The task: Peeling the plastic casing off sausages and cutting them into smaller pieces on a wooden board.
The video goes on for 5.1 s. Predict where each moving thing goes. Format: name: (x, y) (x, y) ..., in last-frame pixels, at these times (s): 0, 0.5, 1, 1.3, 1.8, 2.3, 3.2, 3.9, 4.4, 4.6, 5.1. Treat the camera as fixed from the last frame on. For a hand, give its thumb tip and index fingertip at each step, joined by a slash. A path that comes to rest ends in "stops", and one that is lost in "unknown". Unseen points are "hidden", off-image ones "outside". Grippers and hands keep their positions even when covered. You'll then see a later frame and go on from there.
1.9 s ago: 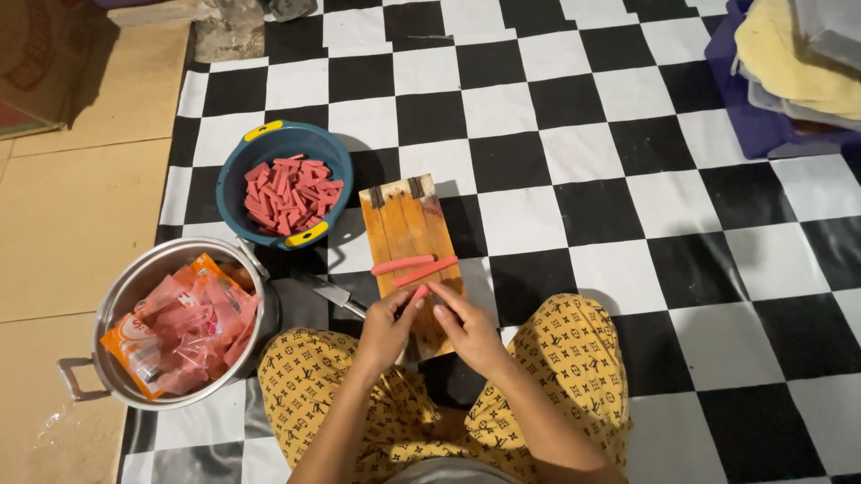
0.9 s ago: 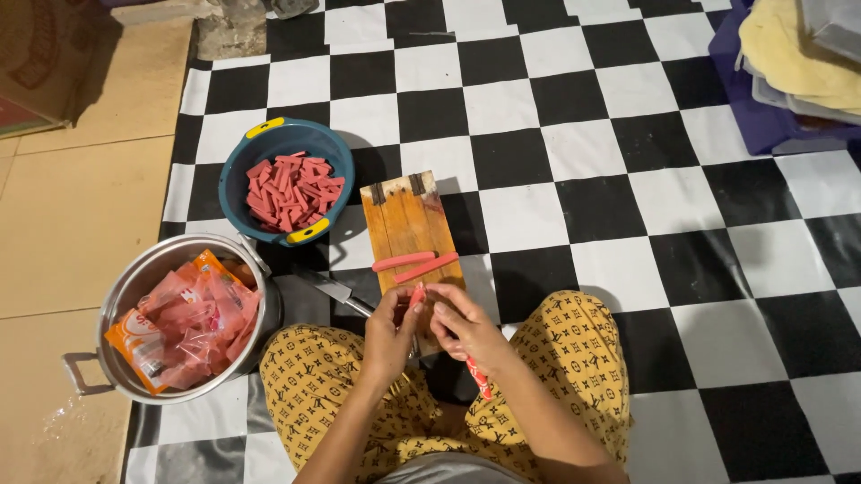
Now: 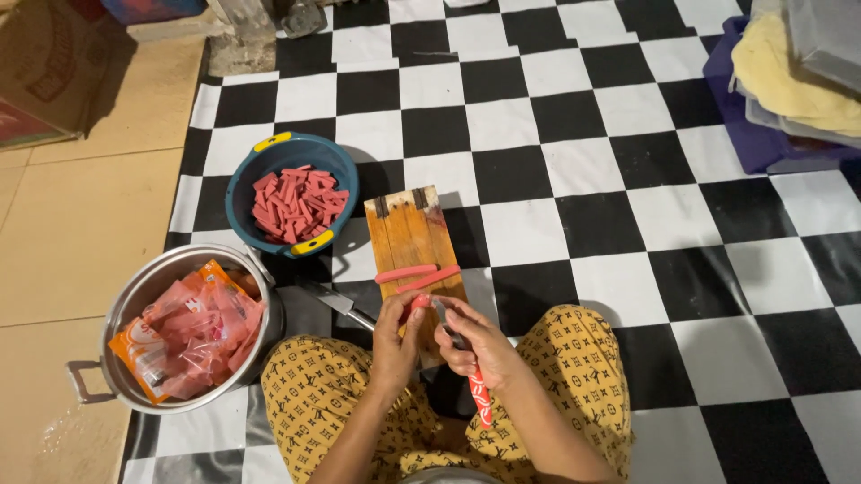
knife with red-and-white handle: (467, 363) (461, 371) (469, 370) (473, 377) (474, 370) (475, 371) (496, 352) (458, 379) (448, 378) (460, 368) (487, 364)
pink sausage: (418, 304) (415, 303) (411, 306) (415, 310) (417, 312) (417, 310) (370, 290) (406, 305) (404, 309) (383, 300) (171, 316)
left hand: (419, 308)/(423, 293) (416, 309)/(422, 293) (410, 310)/(417, 305) (412, 309)/(421, 309) (416, 312)/(425, 311) (418, 310)/(413, 294) (327, 281)/(330, 276) (396, 292)/(401, 287) (398, 299)/(406, 297) (339, 292)/(353, 290) (124, 326)/(134, 323)
right hand: (450, 312)/(438, 297) (440, 316)/(427, 306) (439, 320)/(426, 293) (438, 321)/(427, 303) (444, 318)/(433, 299) (444, 316)/(433, 302) (473, 292)/(468, 280) (424, 313)/(415, 297) (422, 317)/(413, 300) (441, 303)/(432, 289) (450, 305)/(445, 298)

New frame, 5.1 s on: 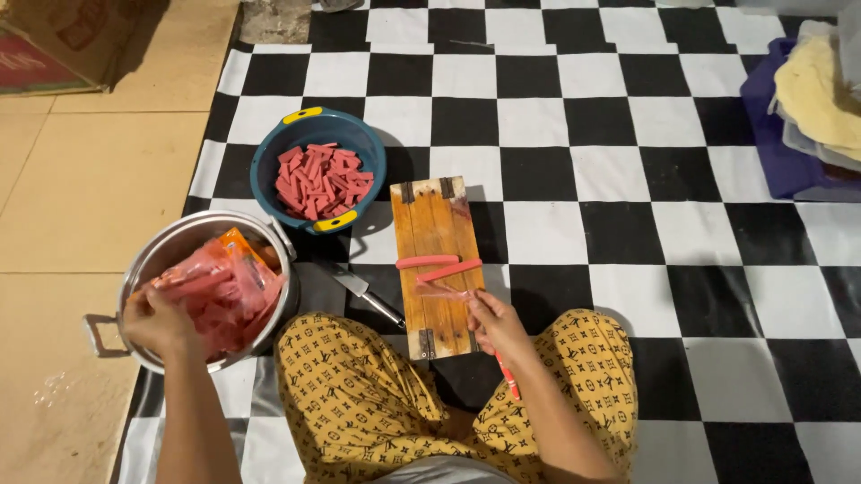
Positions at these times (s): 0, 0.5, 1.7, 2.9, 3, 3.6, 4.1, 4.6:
knife with red-and-white handle: (503, 363) (506, 378) (513, 368) (503, 373) (503, 374) (490, 361) (484, 367) (496, 371)
pink sausage: (195, 284) (204, 259) (444, 224) stops
pink sausage: (449, 270) (449, 270) (467, 250) (445, 298) (443, 299) (449, 293) (444, 290) (439, 296)
clear pinkish plastic casing: (447, 292) (457, 294) (479, 303) (467, 302) hidden hidden hidden hidden
left hand: (148, 290)/(157, 288) (166, 261)/(151, 255) (480, 256)/(480, 248) (447, 308)/(452, 299) (444, 307)/(449, 295) (449, 305)/(447, 284) (439, 296)/(441, 277) (433, 298)/(438, 296)
right hand: (472, 301)/(466, 293) (472, 303)/(475, 303) (474, 304)/(466, 304) (485, 298)/(478, 278) (479, 304)/(469, 282) (468, 301)/(454, 282) (465, 307)/(451, 295) (464, 310)/(451, 283)

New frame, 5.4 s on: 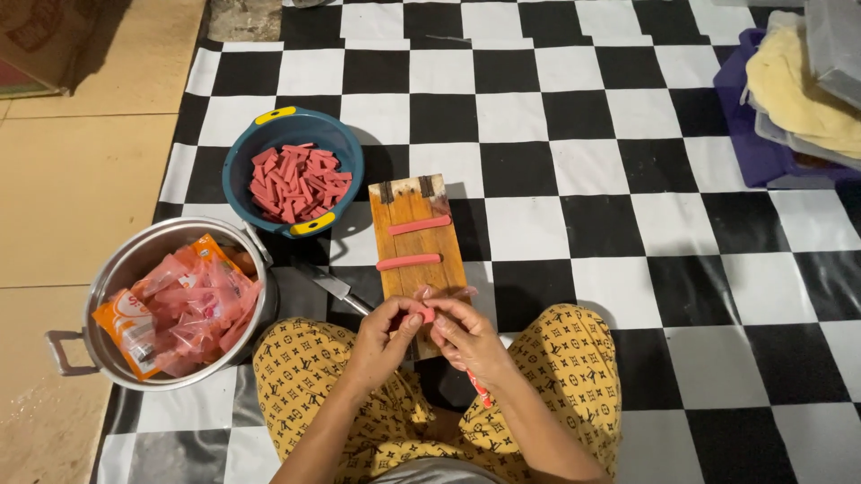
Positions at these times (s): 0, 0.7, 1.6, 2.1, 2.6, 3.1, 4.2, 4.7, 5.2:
knife with red-and-white handle: (475, 380) (490, 375) (505, 360) (496, 337) (479, 331) (449, 373) (470, 320) (475, 278) (463, 255)
pink sausage: (425, 315) (342, 274) (416, 256) (407, 260) (407, 260) (407, 260) (416, 247) stops
pink sausage: (409, 261) (409, 261) (409, 261) (409, 261) (409, 261) (409, 261) (408, 231) (418, 229) (412, 232)
clear pinkish plastic casing: hidden (419, 292) (442, 297) (341, 255) (174, 280) hidden hidden hidden hidden
left hand: (421, 319)/(423, 315) (312, 265)/(313, 254) (417, 273)/(414, 265) (329, 264)/(331, 261) (188, 284)/(173, 290) (154, 264)/(162, 271) (407, 259)/(389, 236) (423, 254)/(412, 223) (424, 256)/(388, 214)
right hand: (439, 316)/(428, 302) (455, 298)/(448, 290) (474, 290)/(474, 279) (485, 285)/(478, 280) (482, 283)/(460, 285) (433, 332)/(421, 339) (460, 311)/(452, 297) (473, 274)/(475, 265) (460, 257)/(459, 240)

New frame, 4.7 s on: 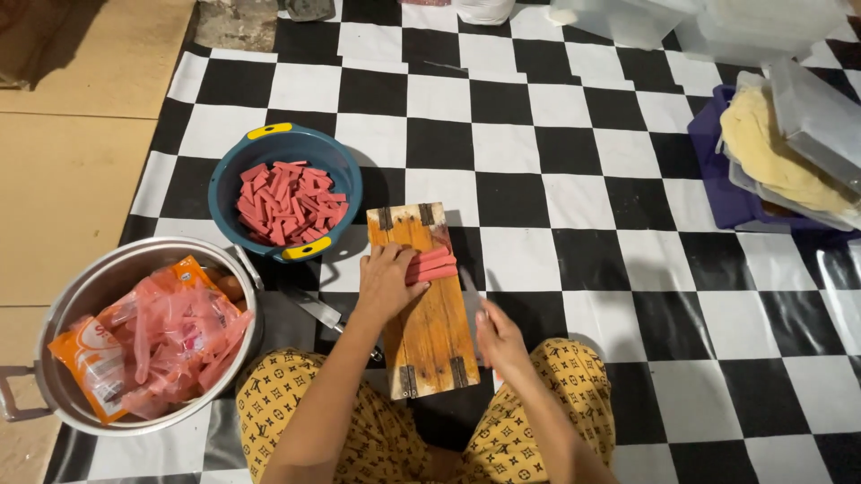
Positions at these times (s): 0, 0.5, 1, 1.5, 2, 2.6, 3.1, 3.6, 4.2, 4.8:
knife with red-and-white handle: (480, 316) (466, 290) (475, 281) (443, 298) (463, 289) (439, 294) stops
left hand: (425, 287)/(415, 253) (430, 291)/(394, 246) (404, 291)/(376, 246) (360, 287)/(350, 270) (374, 286)/(364, 265) (380, 285)/(372, 263) (378, 286)/(373, 265) (340, 290)/(342, 277) (364, 288)/(352, 270) (373, 286)/(365, 265)
right hand: (480, 313)/(480, 302) (464, 292)/(463, 274) (475, 287)/(472, 284) (438, 306)/(451, 306) (459, 291)/(474, 301) (437, 304)/(451, 312) stops

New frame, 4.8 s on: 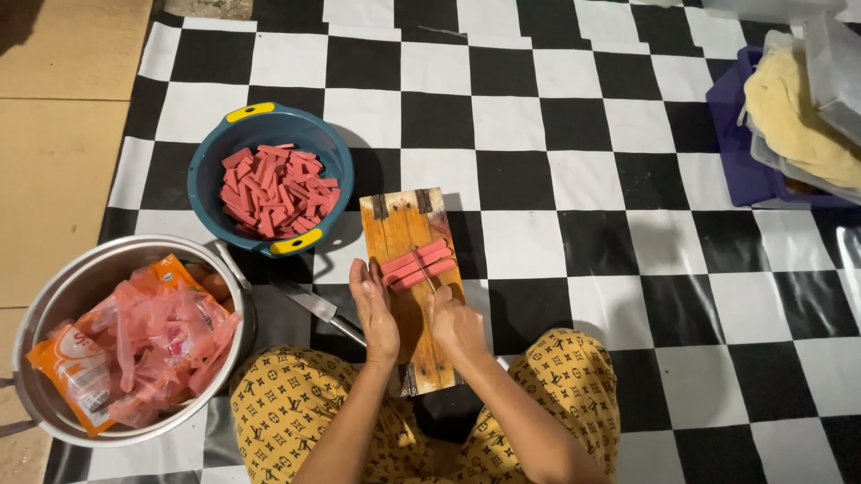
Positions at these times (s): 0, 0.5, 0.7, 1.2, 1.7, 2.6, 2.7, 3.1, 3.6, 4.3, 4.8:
knife with red-and-white handle: (432, 286) (433, 286) (434, 286) (433, 286) (432, 285) (429, 285) (431, 284) (433, 299) (467, 344) (452, 351) (442, 356)
pink sausage: (422, 274) (422, 274) (422, 274) (422, 274) (422, 274) (424, 275) (425, 273) (414, 281) (409, 286) (421, 317) (423, 327)
left hand: (363, 283)/(353, 259) (370, 282)/(359, 258) (369, 283)/(359, 259) (340, 282)/(332, 264) (344, 280)/(336, 265) (416, 287)/(403, 254) (417, 287)/(403, 254) (416, 290)/(400, 253) (412, 293)/(413, 291) (433, 329)/(410, 319) (417, 328)/(413, 327)
right hand: (429, 298)/(441, 305) (430, 298)/(443, 305) (431, 298)/(443, 306) (429, 299)/(442, 305) (429, 298)/(441, 304) (430, 297)/(439, 303) (430, 296)/(440, 303) (437, 309)/(450, 313) (462, 351)/(464, 376) (452, 366)/(455, 376) (443, 373)/(450, 377)

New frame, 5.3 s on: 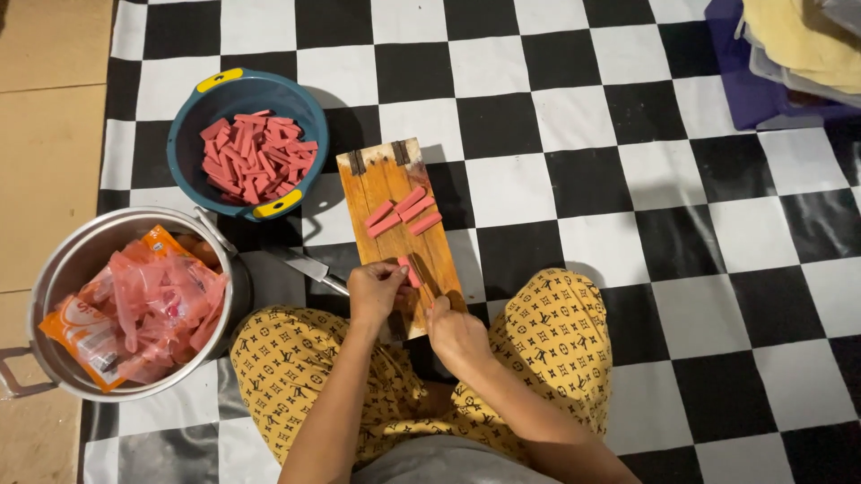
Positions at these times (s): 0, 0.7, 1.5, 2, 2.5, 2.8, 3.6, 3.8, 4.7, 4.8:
knife with red-and-white handle: (426, 296) (424, 298) (436, 306) (426, 297) (422, 298) (421, 295) (430, 302) (437, 308) (424, 317) (424, 318)
short pink sausage piece: (425, 223) (425, 223) (425, 223) (425, 223) (425, 223) (425, 223) (425, 223) (425, 223) (415, 220) (387, 231)
left hand: (404, 273)/(402, 273) (401, 273)/(402, 275) (402, 273)/(401, 273) (400, 275)/(401, 274) (399, 277)/(402, 275) (400, 277)/(404, 275) (408, 288)/(399, 269) (405, 287)/(398, 266) (424, 234)/(412, 223) (398, 248)/(380, 238)
right hand: (427, 309)/(438, 318) (424, 312)/(435, 321) (438, 327)/(448, 333) (424, 316)/(435, 323) (422, 318)/(432, 327) (424, 312)/(431, 323) (434, 325)/(443, 333) (439, 320)/(446, 335) (423, 325)/(431, 335) (424, 322)/(432, 333)

